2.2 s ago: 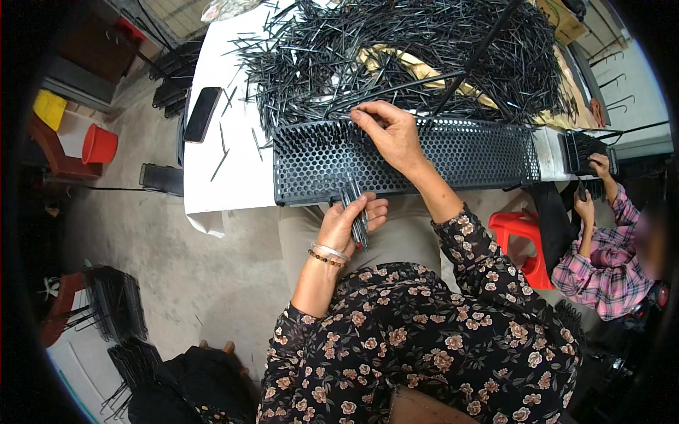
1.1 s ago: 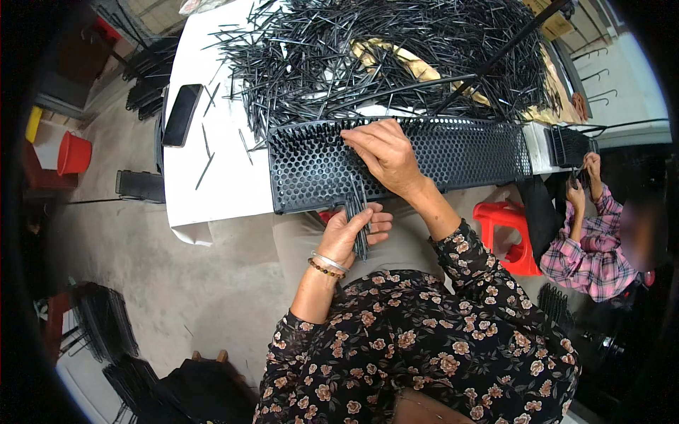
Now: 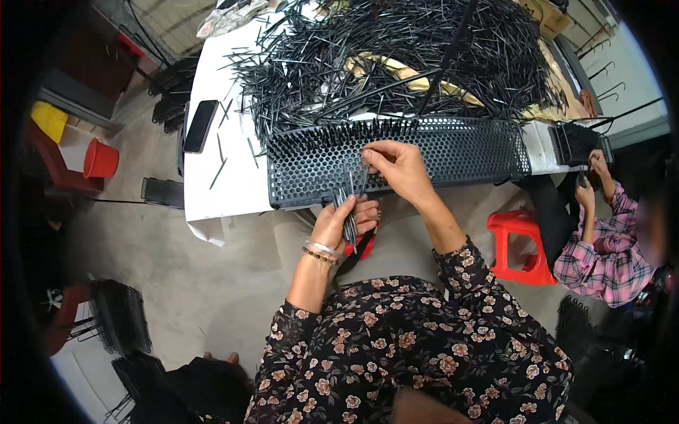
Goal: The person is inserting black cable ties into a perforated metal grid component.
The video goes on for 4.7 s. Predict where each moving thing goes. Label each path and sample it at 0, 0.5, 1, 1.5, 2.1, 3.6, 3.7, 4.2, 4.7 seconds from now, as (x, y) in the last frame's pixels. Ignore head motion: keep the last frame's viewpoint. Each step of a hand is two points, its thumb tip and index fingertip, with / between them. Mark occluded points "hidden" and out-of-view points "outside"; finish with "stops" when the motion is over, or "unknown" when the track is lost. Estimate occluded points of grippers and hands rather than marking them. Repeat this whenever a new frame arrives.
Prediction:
bundle of black cable ties: (347, 216) (347, 213) (347, 216) (352, 223) (353, 223) (331, 214) (328, 215) (295, 222) (303, 223)
left hand: (352, 194)/(365, 197) (356, 200)/(365, 197) (355, 201)/(364, 199) (363, 209)/(370, 205) (359, 205)/(370, 203) (339, 205)/(352, 200) (335, 206)/(349, 200) (299, 210)/(313, 205) (309, 215)/(321, 209)
right hand: (366, 152)/(361, 151) (360, 120)/(358, 112) (345, 136)/(345, 126) (356, 177)/(354, 176) (362, 127)/(362, 120) (335, 182)/(336, 180) (329, 186)/(332, 186) (291, 130)/(293, 130) (272, 144)/(275, 137)

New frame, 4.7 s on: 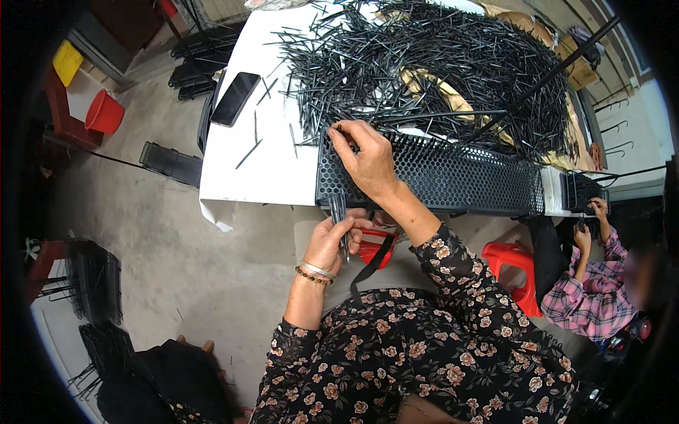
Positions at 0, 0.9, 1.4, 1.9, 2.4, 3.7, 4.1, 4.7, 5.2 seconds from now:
bundle of black cable ties: (341, 224) (339, 218) (344, 219) (346, 224) (349, 225) (348, 221) (352, 215) (354, 212) (360, 207)
left hand: (351, 217)/(361, 213) (346, 210)/(356, 207) (349, 209)/(359, 205) (347, 207)/(361, 209) (352, 215)/(363, 212) (353, 209)/(363, 210) (356, 210)/(366, 209) (358, 211)/(367, 207) (362, 210)/(371, 207)
right hand: (335, 135)/(339, 129) (354, 159)/(352, 152) (354, 185)/(351, 183) (368, 134)/(365, 128) (349, 145)/(348, 135) (368, 137)/(369, 128) (361, 151)/(362, 144) (370, 176)/(371, 172) (390, 155)/(385, 150)

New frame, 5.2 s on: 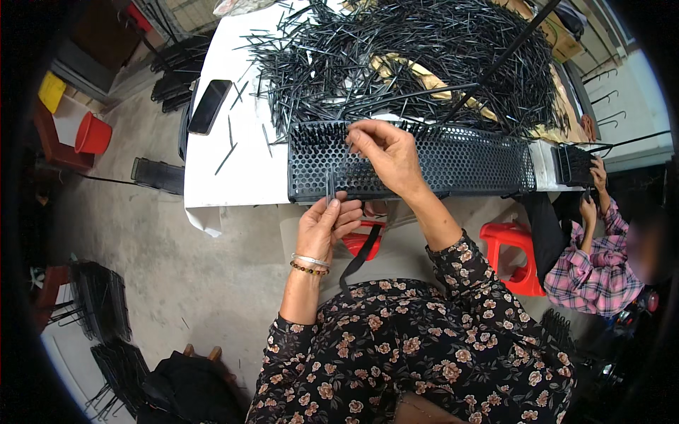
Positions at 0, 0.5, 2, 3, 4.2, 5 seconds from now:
bundle of black cable ties: (331, 198) (333, 204) (330, 204) (328, 205) (335, 208) (338, 210)
left hand: (333, 200)/(343, 197) (334, 201)/(345, 201) (334, 201)/(343, 199) (313, 191)/(345, 191) (332, 200)/(351, 198) (335, 202)/(353, 201)
right hand: (352, 140)/(347, 136) (343, 125)/(343, 117) (332, 140)/(334, 135) (347, 219)/(336, 208) (348, 131)/(340, 123) (340, 145)/(335, 133)

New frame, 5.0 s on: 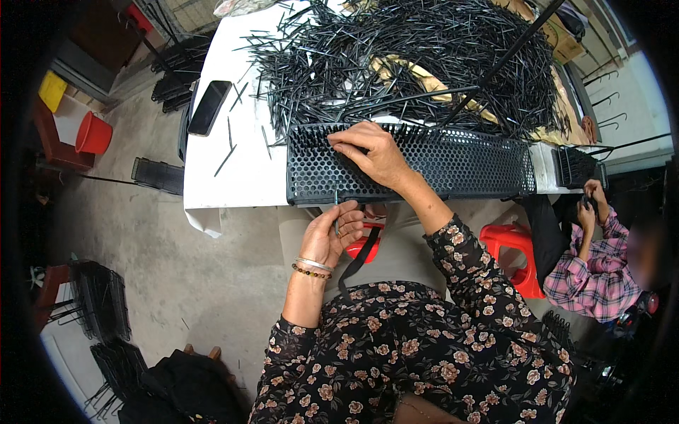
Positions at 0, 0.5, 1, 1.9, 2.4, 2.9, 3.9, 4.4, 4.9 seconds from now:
thick bundle of black cable ties: hidden hidden hidden hidden hidden (298, 118) (286, 128) (273, 133) (274, 128)
left hand: (333, 205)/(352, 204) (325, 198)/(346, 192) (296, 195)/(306, 187) (266, 125)/(250, 130) (303, 109)/(277, 117) (296, 100)/(278, 103) (295, 97)/(271, 113) (284, 93)/(272, 114) (272, 90)/(273, 101)
right hand: (339, 148)/(334, 136) (349, 235)/(335, 225) (369, 142)/(367, 128) (345, 145)/(346, 138) (331, 127)/(331, 107) (320, 107)/(316, 101) (305, 109)/(299, 107) (280, 113)/(278, 114) (291, 106)/(293, 109)

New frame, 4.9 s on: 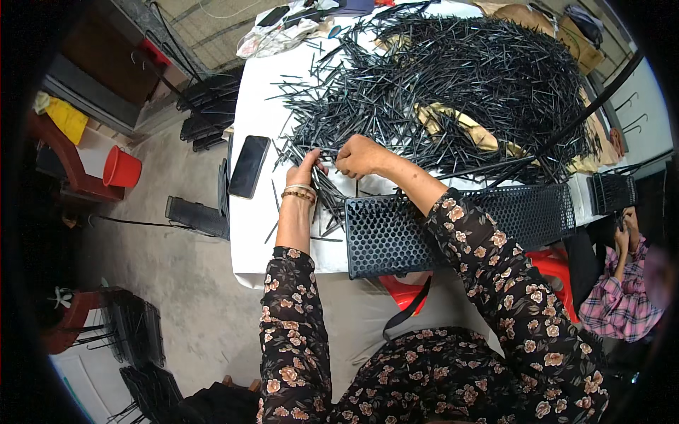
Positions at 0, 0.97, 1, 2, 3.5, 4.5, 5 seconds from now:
thick bundle of black cable ties: (323, 189) (312, 157) (311, 157) (308, 125) (432, 278) (427, 281) (432, 283)
left hand: (316, 148)/(318, 159) (331, 155)/(304, 143) (332, 156)/(309, 145) (315, 108)/(317, 112) (447, 279)/(448, 269) (440, 281)/(443, 279) (446, 284)/(442, 283)
right hand: (339, 167)/(340, 169) (331, 178)/(329, 164) (332, 178)/(330, 165) (394, 195)/(389, 184) (464, 198)/(463, 198) (451, 211)/(454, 205) (451, 211)/(452, 202)

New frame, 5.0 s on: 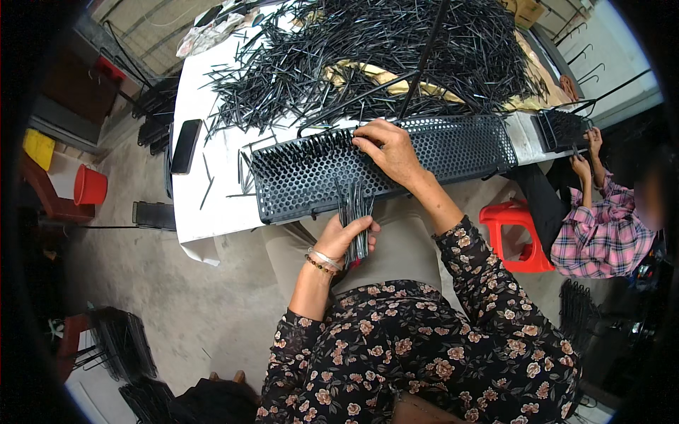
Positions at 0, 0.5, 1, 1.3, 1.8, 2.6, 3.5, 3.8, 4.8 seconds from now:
left hand: (369, 217)/(368, 219) (373, 225)/(369, 220) (381, 225)/(379, 225) (377, 217)/(381, 218) (371, 218)/(374, 216) (368, 221)/(371, 217) (370, 219)/(373, 216) (364, 211)/(368, 207) (365, 214)/(368, 212)
right hand: (357, 142)/(358, 134) (359, 148)/(361, 138) (387, 138)/(385, 130) (381, 131)/(381, 123) (368, 137)/(371, 130) (367, 142)/(366, 136) (370, 143)/(363, 135) (367, 186)/(365, 183) (386, 124)/(381, 120)

